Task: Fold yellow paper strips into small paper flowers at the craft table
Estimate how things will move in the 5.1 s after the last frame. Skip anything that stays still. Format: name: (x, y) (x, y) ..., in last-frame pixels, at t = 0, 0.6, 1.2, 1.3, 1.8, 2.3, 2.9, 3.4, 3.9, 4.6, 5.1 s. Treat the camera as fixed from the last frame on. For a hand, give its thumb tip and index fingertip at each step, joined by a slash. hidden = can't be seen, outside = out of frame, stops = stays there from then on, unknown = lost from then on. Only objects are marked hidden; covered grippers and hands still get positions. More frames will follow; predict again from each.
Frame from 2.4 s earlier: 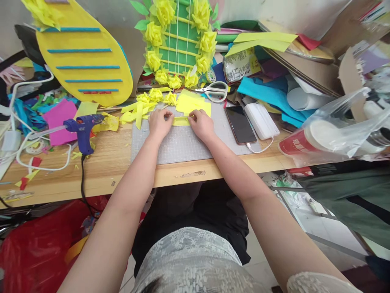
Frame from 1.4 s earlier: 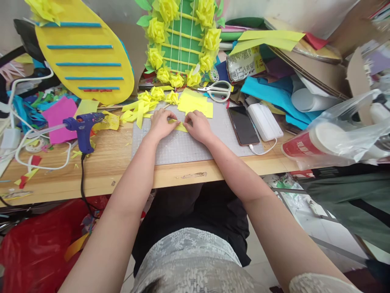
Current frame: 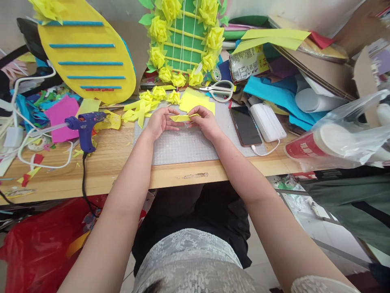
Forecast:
yellow paper piece: (182, 118) (185, 118) (186, 119) (186, 119) (187, 118) (186, 118) (191, 116) (193, 115) (195, 115) (196, 113) (193, 112)
left hand: (177, 109)/(179, 115) (186, 120)/(181, 117) (186, 122)/(185, 121) (186, 120)/(186, 121) (189, 125)/(186, 124) (191, 117)/(189, 120) (192, 120)/(191, 122) (193, 121)/(191, 123) (192, 121)/(192, 123) (194, 118)/(186, 124) (192, 118)/(189, 117)
right hand: (187, 116)/(191, 115) (186, 115)/(192, 112) (188, 113)/(194, 110) (188, 113)/(195, 109) (189, 112)/(197, 107) (188, 112)/(196, 105) (194, 106)/(200, 105) (198, 101)/(200, 103) (196, 107)/(203, 104) (202, 103)/(212, 100) (194, 106)/(201, 100)

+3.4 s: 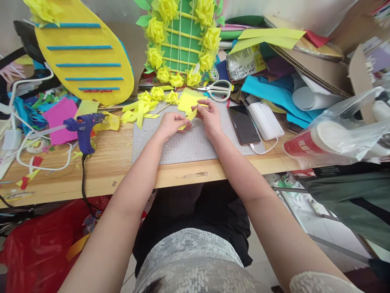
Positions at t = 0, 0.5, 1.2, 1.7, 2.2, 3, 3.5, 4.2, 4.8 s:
narrow yellow paper offcut: hidden hidden hidden hidden hidden hidden (175, 109) (147, 109) (121, 108)
left hand: (192, 120)/(190, 122) (190, 121)/(190, 123) (192, 117)/(185, 124) (190, 118)/(188, 116) (191, 119)/(189, 118) (189, 118)/(187, 116) (180, 111)/(178, 109) unknown
right hand: (196, 101)/(198, 103) (194, 106)/(201, 104) (200, 103)/(210, 99) (192, 106)/(199, 100) (193, 108)/(202, 101) (191, 110)/(201, 105) (198, 104)/(207, 103) (203, 117)/(201, 109) (205, 115)/(201, 110)

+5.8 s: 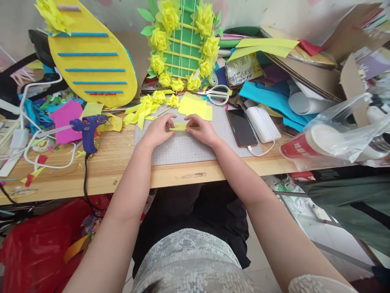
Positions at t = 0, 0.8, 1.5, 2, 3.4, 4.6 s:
left hand: (173, 132)/(178, 118) (172, 127)/(167, 114) (172, 126)/(175, 124) (182, 129)/(176, 127) (170, 124)/(170, 123) (176, 125)/(173, 112)
right hand: (187, 131)/(183, 122) (191, 126)/(191, 111) (192, 126)/(191, 112) (192, 125)/(190, 113) (190, 127)/(182, 119) (185, 131)/(180, 133)

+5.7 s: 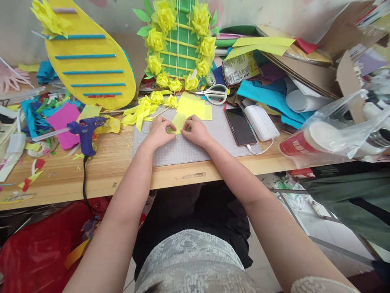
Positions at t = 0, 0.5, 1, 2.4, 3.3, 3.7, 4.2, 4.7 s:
left hand: (173, 135)/(175, 131) (174, 133)/(175, 131) (174, 134)/(175, 131) (176, 133)/(177, 129) (167, 130)/(177, 121) (171, 127)/(176, 116) (173, 127)/(176, 119) (179, 127)/(178, 128)
right hand: (183, 131)/(184, 131) (182, 130)/(184, 132) (181, 130)/(185, 131) (185, 130)/(181, 128) (190, 128)/(185, 121) (180, 131)/(176, 126) (179, 133)/(176, 125) (183, 131)/(181, 118)

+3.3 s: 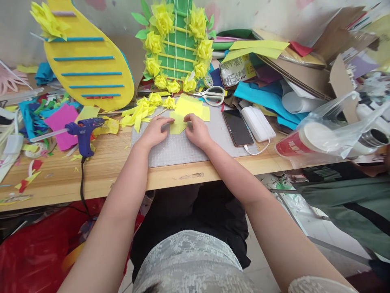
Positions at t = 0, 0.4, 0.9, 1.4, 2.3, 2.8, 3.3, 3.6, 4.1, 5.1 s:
left hand: (165, 131)/(175, 122) (169, 127)/(174, 117) (171, 128)/(174, 120) (178, 128)/(176, 129) (177, 128)/(175, 128) (178, 128)/(176, 128) (178, 128)/(176, 128) (178, 127)/(177, 128) (178, 130)/(177, 128) (175, 128)/(177, 128)
right hand: (188, 129)/(183, 122) (178, 132)/(174, 127) (178, 134)/(174, 126) (182, 132)/(179, 119) (185, 130)/(178, 124) (185, 130)/(179, 124) (185, 130)/(179, 125) (185, 130)/(179, 126) (184, 127)/(178, 126) (179, 130)/(177, 125)

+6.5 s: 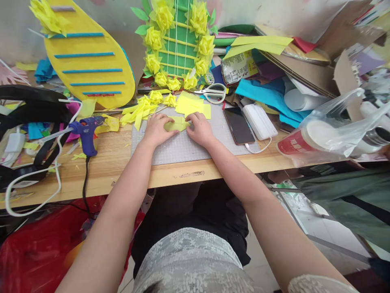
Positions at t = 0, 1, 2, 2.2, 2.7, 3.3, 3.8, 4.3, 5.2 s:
left hand: (177, 130)/(174, 123) (168, 119)/(169, 119) (173, 131)/(173, 128) (173, 131)/(173, 129) (175, 130)/(173, 128) (176, 131)/(176, 128) (176, 131)/(176, 128) (164, 127)/(173, 123) (174, 127)/(178, 121)
right hand: (188, 127)/(184, 122) (186, 119)/(180, 121) (180, 128)/(179, 121) (180, 127)/(179, 120) (180, 128)/(179, 122) (180, 126)/(180, 123) (189, 125)/(183, 121) (183, 128)/(179, 124) (182, 129)/(177, 124)

